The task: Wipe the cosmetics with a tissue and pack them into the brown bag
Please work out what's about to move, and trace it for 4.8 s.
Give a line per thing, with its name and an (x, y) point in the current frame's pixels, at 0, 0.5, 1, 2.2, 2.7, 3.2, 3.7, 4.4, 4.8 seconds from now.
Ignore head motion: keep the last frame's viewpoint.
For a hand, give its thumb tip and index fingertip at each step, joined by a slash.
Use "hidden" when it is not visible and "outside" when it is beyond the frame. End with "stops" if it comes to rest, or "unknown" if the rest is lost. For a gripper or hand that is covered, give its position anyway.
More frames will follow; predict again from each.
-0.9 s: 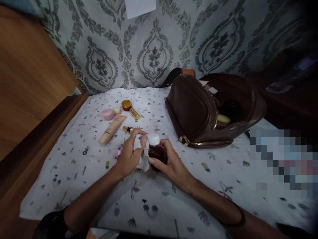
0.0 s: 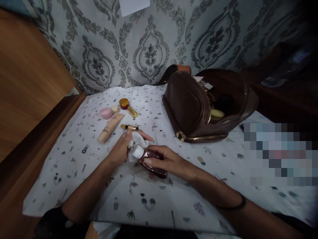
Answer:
dark red bottle with white cap: (152, 161) (150, 149) (150, 150) (153, 142) (161, 140) (157, 148) (162, 141) (166, 138) (162, 146)
white tissue: (136, 144) (131, 142) (142, 138) (143, 137) (154, 149) (145, 139) (157, 151) (158, 152) (146, 139)
left hand: (131, 127)/(150, 140) (130, 124)/(130, 120) (147, 139)/(151, 136) (147, 137)/(147, 132) (157, 149)/(159, 144) (147, 138)/(146, 134) (159, 152)/(162, 147) (161, 154)/(163, 148) (148, 140)/(147, 136)
right hand: (142, 160)/(142, 162) (154, 136)/(143, 143) (153, 138)/(144, 140) (158, 136)/(152, 131) (161, 131)/(156, 133) (157, 136)/(152, 137) (166, 128)/(158, 132) (170, 128)/(161, 129) (162, 132)/(155, 135)

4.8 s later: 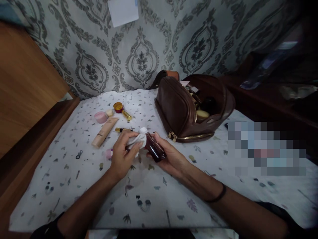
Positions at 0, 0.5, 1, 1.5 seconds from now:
dark red bottle with white cap: (154, 146) (153, 143) (158, 138) (156, 135)
white tissue: (139, 141) (145, 147) (150, 153) (149, 162)
left hand: (141, 141)/(140, 137) (146, 147)/(146, 141) (153, 153)/(153, 148) (154, 149)/(152, 151)
right hand: (153, 133)/(148, 137) (155, 133)/(148, 133) (161, 129)/(154, 130) (164, 126)/(152, 126)

